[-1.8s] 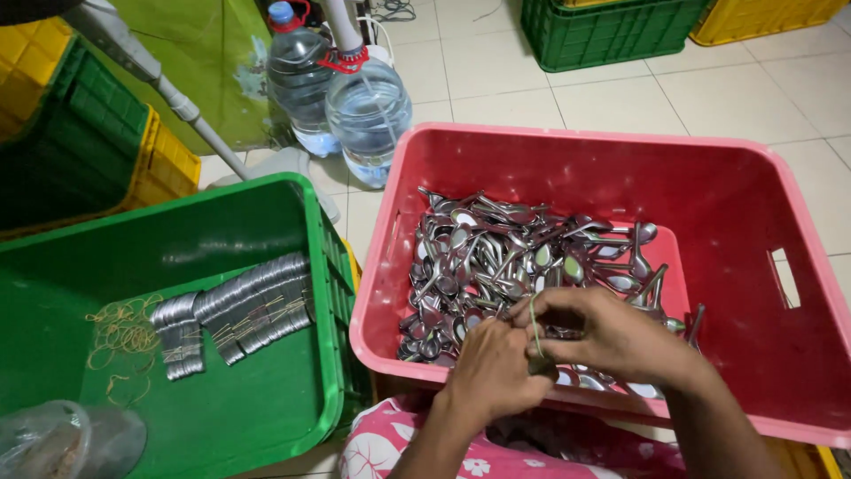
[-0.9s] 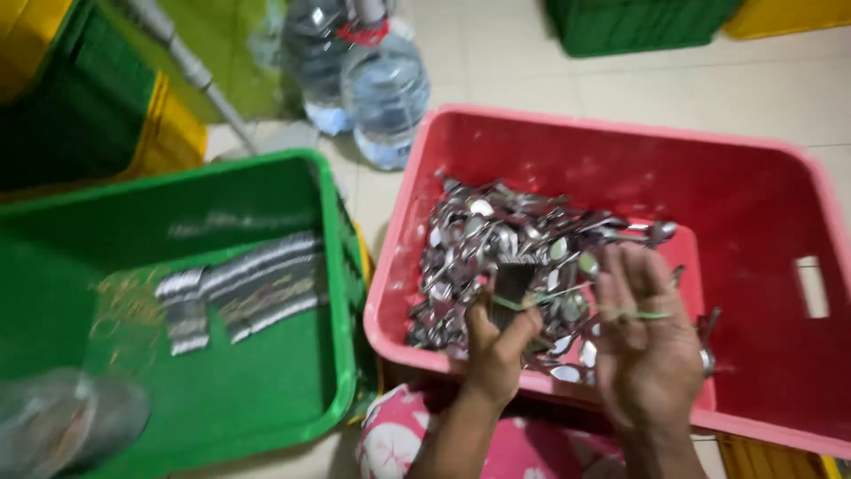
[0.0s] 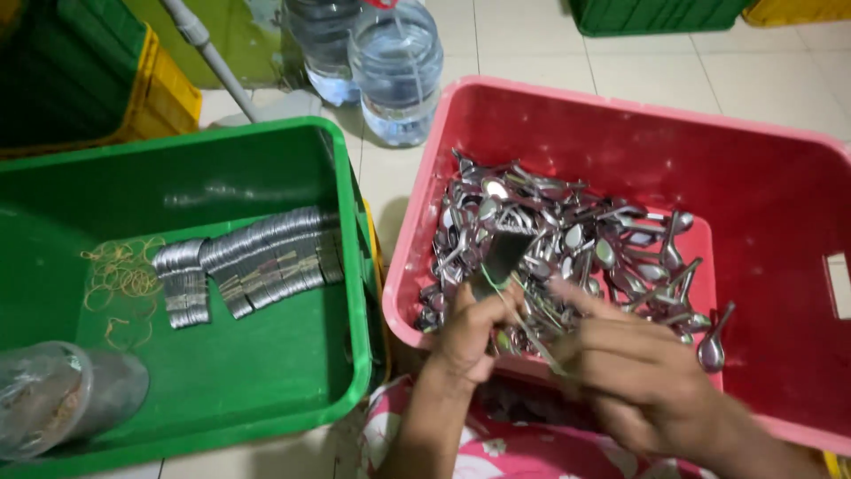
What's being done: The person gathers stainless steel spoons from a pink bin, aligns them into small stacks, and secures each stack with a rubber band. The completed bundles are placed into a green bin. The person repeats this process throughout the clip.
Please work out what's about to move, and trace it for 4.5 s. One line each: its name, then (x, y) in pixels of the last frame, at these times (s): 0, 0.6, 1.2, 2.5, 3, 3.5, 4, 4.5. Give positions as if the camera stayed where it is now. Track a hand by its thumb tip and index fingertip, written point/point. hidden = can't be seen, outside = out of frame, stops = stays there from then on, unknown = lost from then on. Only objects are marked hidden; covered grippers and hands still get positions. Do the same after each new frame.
bundle of nested steel spoons: (499, 270) (542, 320) (476, 275) (498, 324) (473, 317) (496, 349) (469, 333) (259, 266)
green rubber band: (521, 319) (560, 307) (487, 303) (535, 326) (475, 319) (515, 343) (487, 340) hidden
left hand: (513, 302)/(519, 299) (527, 332)/(525, 328) (492, 308)/(493, 311) (507, 358)/(509, 347) (490, 351)/(491, 342) (486, 363)/(474, 351) (474, 358)/(429, 308) (284, 289)/(261, 237)
right hand: (589, 377)/(580, 387) (582, 311)/(561, 268) (561, 395)/(532, 366) (648, 331)/(605, 363) (626, 373)/(587, 381) (531, 371)/(515, 327) (513, 364)/(489, 303) (431, 383)/(383, 291)

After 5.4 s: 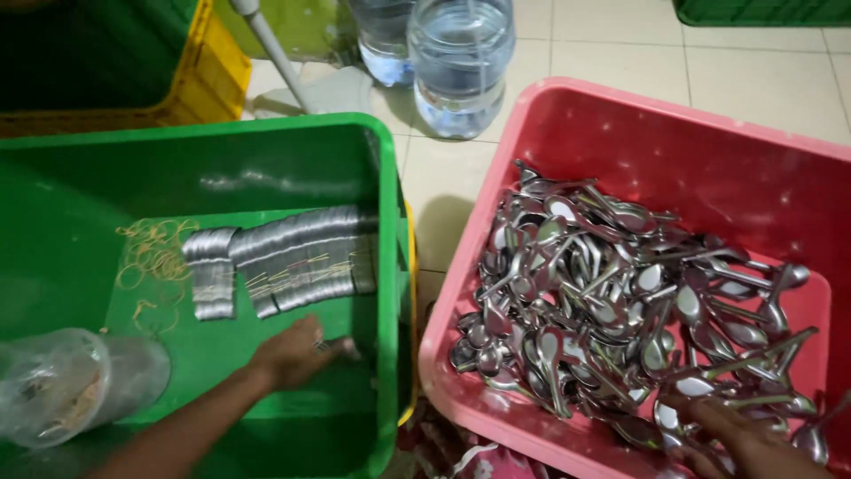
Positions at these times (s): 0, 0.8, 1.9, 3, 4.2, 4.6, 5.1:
bundle of nested steel spoons: (332, 347) (280, 337) hidden hidden hidden hidden hidden
small stack of steel spoons: hidden hidden hidden (323, 359) (662, 231) (575, 195) (624, 231)
left hand: (345, 352)/(317, 350) (275, 316)/(253, 312) (327, 329)/(314, 305) (331, 364)/(322, 356) (701, 256)/(679, 255) (617, 206)/(593, 214) (678, 245)/(632, 243)
right hand: (686, 458)/(676, 414) (652, 466)/(621, 426) (640, 235)/(639, 233) (494, 294)/(505, 289) (694, 256)/(705, 197) (581, 318)/(606, 313) (681, 311)/(653, 285)

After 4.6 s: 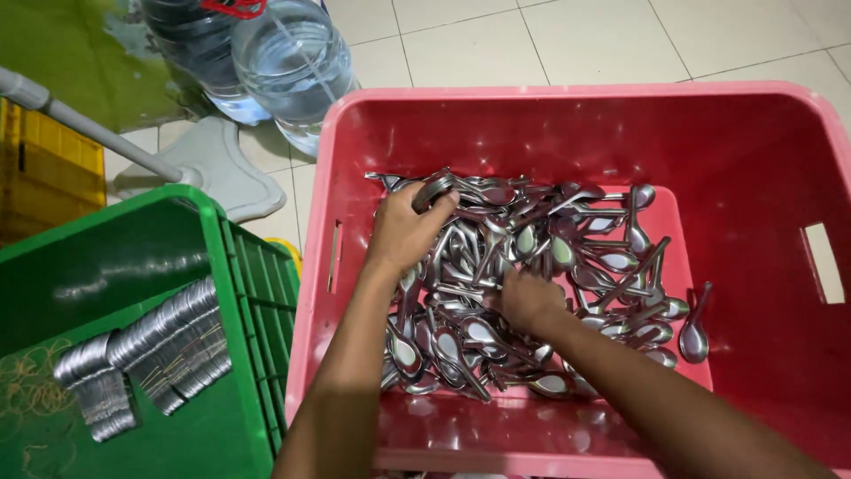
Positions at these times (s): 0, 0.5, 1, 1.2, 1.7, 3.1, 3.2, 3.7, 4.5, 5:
small stack of steel spoons: (431, 194) (483, 215) (488, 215) (490, 216) (497, 217) (454, 185) (456, 184) (457, 186) (456, 194) (472, 221)
handful of steel spoons: hidden hidden hidden hidden hidden hidden hidden (529, 299) (551, 213) (516, 222)
left hand: (460, 198)/(446, 209) (514, 223)/(488, 227) (502, 196)/(510, 228) (508, 189)/(517, 207) (535, 198)/(526, 210) (486, 181)/(475, 207) (489, 182)/(480, 205) (498, 182)/(487, 199) (435, 145)/(473, 189) (517, 205)/(493, 198)
right hand: (490, 304)/(516, 289) (556, 276)/(529, 257) (514, 212)/(527, 184) (523, 207)/(516, 187) (513, 209)/(517, 189) (620, 316)/(601, 290) (615, 318)/(597, 291) (548, 303)/(539, 283) (541, 217)/(532, 204) (481, 220)/(490, 181)

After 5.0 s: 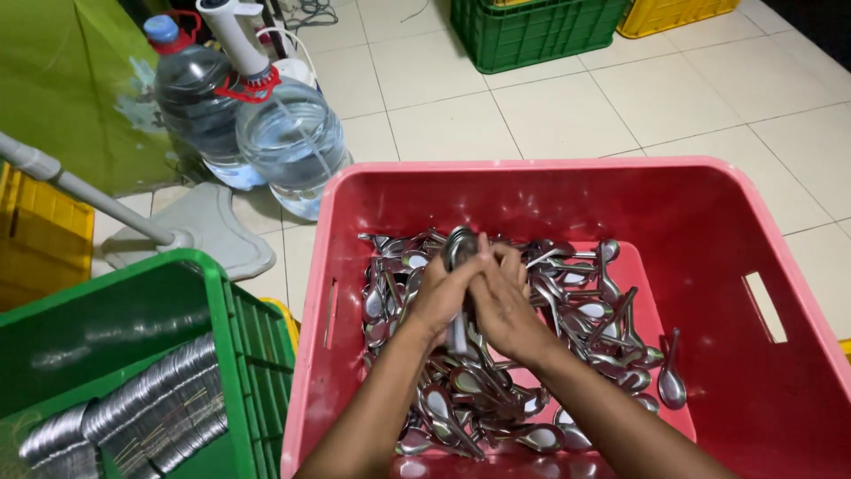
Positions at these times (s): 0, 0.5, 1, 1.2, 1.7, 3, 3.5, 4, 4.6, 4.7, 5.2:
small stack of steel spoons: (459, 273) (463, 296) (457, 305) (465, 290) (464, 271) (466, 272) (471, 276) (472, 275) (474, 270) (469, 274) (477, 272)
handful of steel spoons: (497, 273) (496, 278) (495, 283) (494, 285) (499, 269) (511, 267) (556, 260) (536, 254) (521, 269) (527, 253) (517, 275)
left hand: (498, 258)/(477, 252) (470, 258)/(472, 268) (476, 265)/(473, 279) (488, 262)/(483, 267) (489, 250)/(487, 255) (497, 265)/(486, 260) (501, 264)/(489, 262) (490, 264)/(498, 258) (500, 275)/(493, 259) (487, 263)/(490, 255) (504, 280)/(497, 273)
right hand: (467, 272)/(474, 237) (448, 380)/(435, 251) (470, 369)/(447, 238) (477, 304)/(482, 232) (486, 252)/(472, 255) (496, 235)/(491, 227) (572, 210)/(560, 204) (552, 211)/(554, 213) (497, 247)/(505, 245) (529, 220)/(535, 223) (487, 267)/(497, 249)

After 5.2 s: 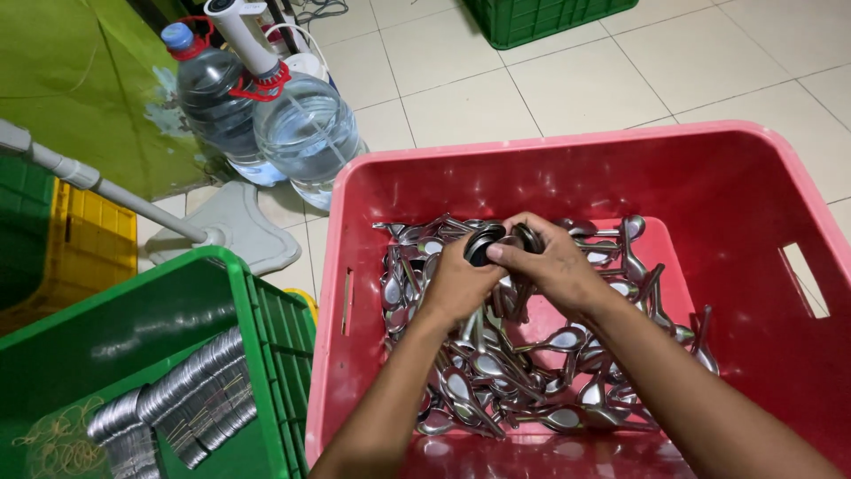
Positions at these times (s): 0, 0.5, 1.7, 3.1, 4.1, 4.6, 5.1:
small stack of steel spoons: (483, 258) (472, 262) (467, 267) (465, 255) (471, 257) (456, 242) (479, 255)
handful of steel spoons: (524, 259) (567, 241) (531, 245) (550, 243) (520, 259) (552, 245) (524, 260)
left hand: (511, 265)/(503, 258) (481, 227)/(492, 239) (480, 232)/(495, 243) (472, 230)/(489, 234) (504, 254)/(494, 244) (481, 220)/(474, 222) (494, 246)/(497, 249)
right hand: (493, 253)/(502, 234) (570, 184)/(578, 178) (511, 229)/(523, 216) (548, 203)/(555, 184) (495, 239)/(506, 230) (550, 197)/(552, 189) (511, 223)/(512, 217)

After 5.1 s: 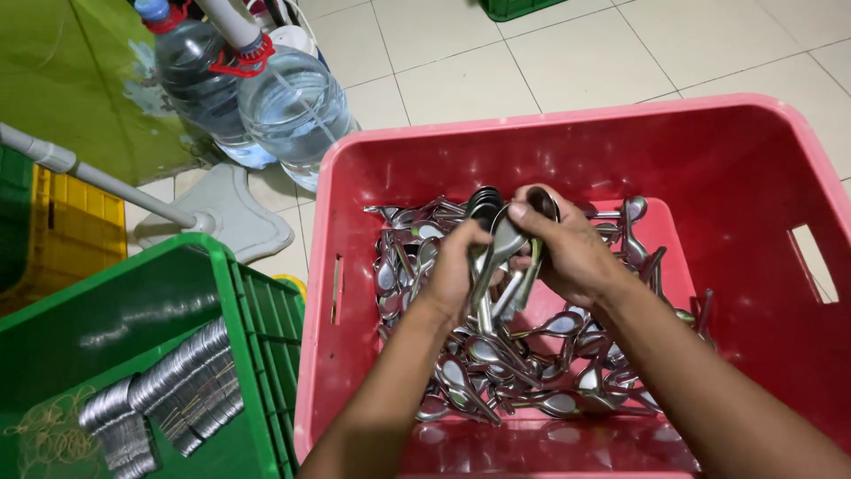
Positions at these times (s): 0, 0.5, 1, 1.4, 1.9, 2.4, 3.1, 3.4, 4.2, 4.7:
small stack of steel spoons: (481, 242) (469, 242) (462, 246) (466, 245) (472, 248) (484, 252) (476, 245) (460, 230) (479, 239) (470, 240)
handful of steel spoons: (529, 247) (531, 247) (543, 223) (531, 246) (551, 228) (528, 253) (517, 258) (528, 237) (547, 237) (553, 233)
left hand: (497, 232)/(501, 235) (505, 221)/(494, 221) (466, 215)/(485, 220) (503, 221)/(488, 228) (481, 224)/(495, 225) (483, 218)/(503, 239) (505, 235)/(501, 230) (457, 215)/(474, 208) (497, 228)/(493, 225) (474, 225)/(481, 206)
right hand: (515, 208)/(517, 202) (512, 211)/(520, 201) (552, 195)/(563, 182) (505, 229)/(514, 199) (554, 199)/(561, 180) (492, 240)/(502, 223) (494, 230)/(500, 219) (531, 193)/(539, 185) (531, 197)/(543, 181) (541, 191)/(547, 172)

